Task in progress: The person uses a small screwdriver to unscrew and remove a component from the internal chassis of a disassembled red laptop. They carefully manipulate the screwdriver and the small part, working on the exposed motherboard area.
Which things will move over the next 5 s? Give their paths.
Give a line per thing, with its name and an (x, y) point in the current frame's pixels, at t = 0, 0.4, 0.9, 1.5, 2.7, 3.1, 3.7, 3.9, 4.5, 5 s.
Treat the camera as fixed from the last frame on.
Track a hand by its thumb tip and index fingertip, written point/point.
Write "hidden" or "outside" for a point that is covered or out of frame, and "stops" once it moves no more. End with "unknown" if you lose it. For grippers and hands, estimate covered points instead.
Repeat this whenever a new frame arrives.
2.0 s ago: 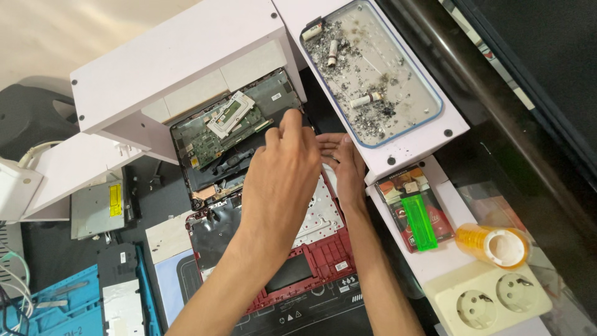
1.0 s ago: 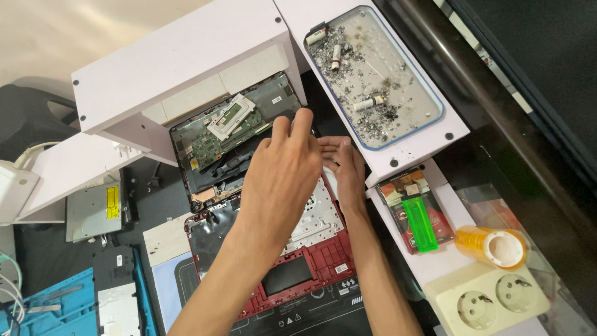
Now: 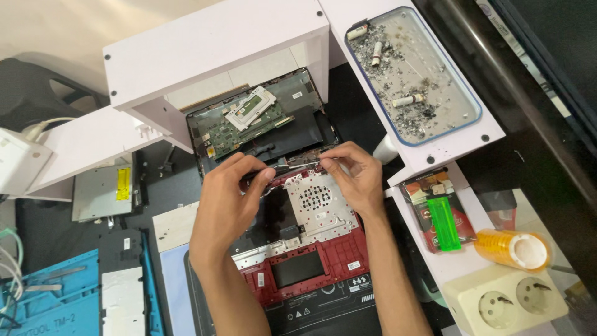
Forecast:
small screwdriver with black and blue handle: (271, 170) (256, 178) (254, 180) (262, 181) (267, 186) (270, 184) (269, 181) (270, 180) (242, 177) (241, 175)
left hand: (271, 170)/(263, 172) (250, 175)/(245, 181) (241, 177)/(238, 192) (244, 179)/(241, 199) (258, 188)/(244, 208) (262, 188)/(248, 207) (265, 187)/(251, 207) (268, 186)/(253, 204) (215, 186)/(208, 183) (218, 186)/(209, 182)
right hand: (323, 162)/(322, 156) (304, 178)/(307, 157) (303, 177)/(307, 159) (303, 180)/(306, 156) (308, 177)/(309, 164) (306, 183)/(300, 170) (306, 181)/(304, 173) (306, 179)/(303, 172) (322, 142)/(322, 140) (319, 141)/(321, 140)

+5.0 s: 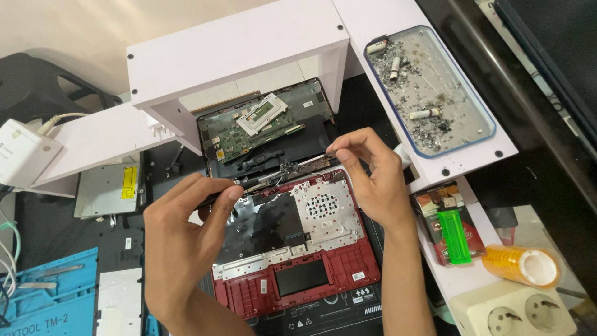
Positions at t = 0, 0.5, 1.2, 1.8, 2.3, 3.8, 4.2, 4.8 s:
small screwdriver with black and blue handle: (260, 178) (259, 177) (271, 175) (294, 167) (323, 161) hidden hidden hidden
left hand: (239, 188)/(230, 184) (246, 191)/(231, 178) (258, 173)/(237, 161) (280, 158)/(269, 130) (322, 161)/(324, 130) (360, 163)/(364, 124) (354, 157)/(352, 115) (358, 167)/(364, 133)
right hand: (337, 150)/(338, 148) (333, 151)/(331, 149) (328, 166)/(326, 163) (346, 172)/(338, 163) (361, 161)/(349, 156) (351, 170)/(342, 163) (347, 178)/(341, 170) (350, 171)/(344, 172)

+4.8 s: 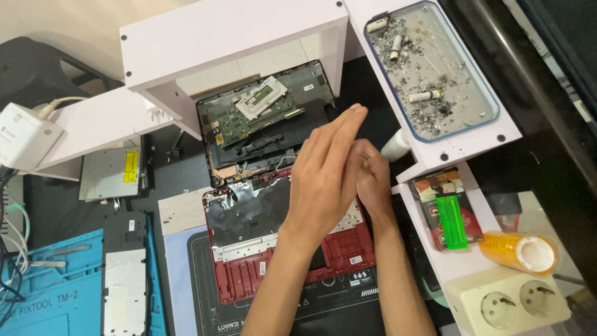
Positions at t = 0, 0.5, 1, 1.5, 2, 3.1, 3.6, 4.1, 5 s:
small screwdriver with black and blue handle: hidden (340, 141) (278, 141) (236, 148) (264, 142) (269, 143) (283, 135) (272, 129) (270, 142)
left hand: (354, 151)/(358, 113) (342, 146)/(341, 124) (242, 121)/(240, 119) (175, 129)/(182, 138) (203, 123)/(210, 139) (217, 158)/(226, 154) (233, 151)/(241, 150) (215, 145)/(229, 148) (209, 143)/(228, 182)
right hand: (350, 156)/(343, 156) (352, 158)/(343, 149) (335, 162)/(334, 150) (316, 153)/(323, 143) (313, 139)/(315, 131) (321, 152)/(346, 103) (310, 142)/(316, 134) (324, 133)/(318, 127) (331, 135)/(333, 126)

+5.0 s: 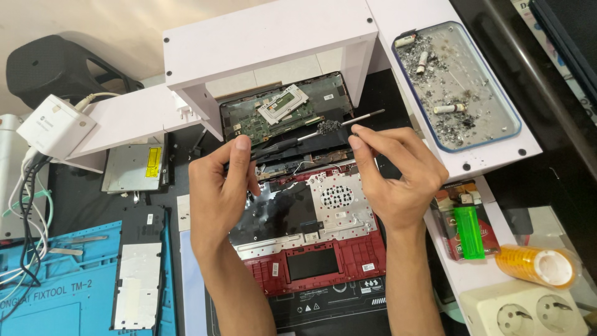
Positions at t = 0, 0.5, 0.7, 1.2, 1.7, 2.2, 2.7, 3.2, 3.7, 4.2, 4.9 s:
small screwdriver with black and blue handle: (298, 140) (304, 146) (304, 146) (306, 151) stops
left hand: (243, 136)/(255, 176) (252, 140)/(258, 178) (253, 141)/(258, 178) (253, 142)/(258, 182) (253, 144)/(258, 183) (254, 144)/(259, 183) (255, 144)/(260, 184) (258, 143)/(263, 182) stops
right hand: (357, 136)/(361, 127) (351, 138)/(350, 123) (351, 137)/(350, 122) (343, 146)/(344, 131) (343, 148)/(343, 133) (344, 146)/(344, 132) (345, 151)/(341, 138) (345, 148)/(342, 140) (345, 143)/(347, 139) (353, 140)/(351, 135) (346, 146)/(347, 139)

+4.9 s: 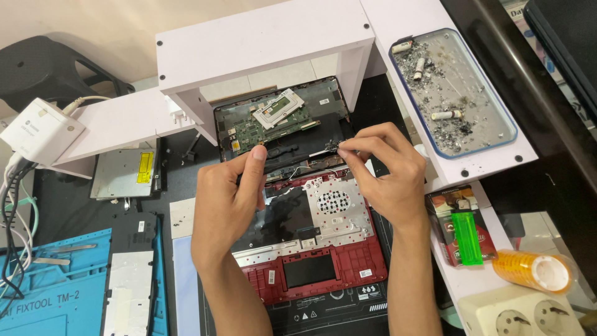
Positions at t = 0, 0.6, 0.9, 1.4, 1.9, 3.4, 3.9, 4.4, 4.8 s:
small screwdriver with black and blue handle: (309, 156) (292, 143) (277, 152) (279, 152) (275, 158) (344, 149) (351, 150) (320, 152) (316, 151)
left hand: (261, 148)/(263, 190) (246, 147)/(253, 166) (231, 155)/(233, 155) (234, 154)/(233, 154) (237, 159)/(229, 153) (353, 148)/(343, 147) (361, 150)/(351, 149) (324, 139)/(321, 140) (317, 137)/(315, 140)
right hand: (345, 151)/(346, 144) (360, 135)/(368, 134) (364, 131)/(368, 131) (362, 133)/(364, 133) (349, 143)/(353, 143) (416, 153)/(367, 147) (412, 153)/(367, 146) (354, 167)/(356, 152) (352, 165)/(352, 158)

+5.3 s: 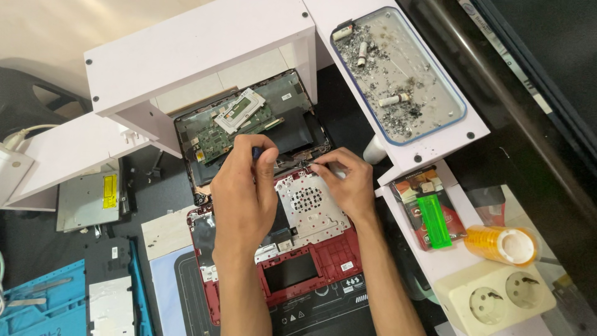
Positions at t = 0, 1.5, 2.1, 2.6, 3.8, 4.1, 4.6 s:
small screwdriver with black and blue handle: (278, 159) (311, 151) hidden hidden hidden hidden hidden
left hand: (272, 146)/(267, 149) (315, 156)/(316, 137) (323, 159)/(329, 117) (309, 177)/(326, 116) (334, 158)/(336, 146) (324, 163)/(325, 149) (338, 163)/(339, 153)
right hand: (314, 168)/(318, 161) (364, 144)/(328, 144) (362, 143)/(328, 144) (361, 143)/(328, 145) (367, 145)/(333, 142) stops

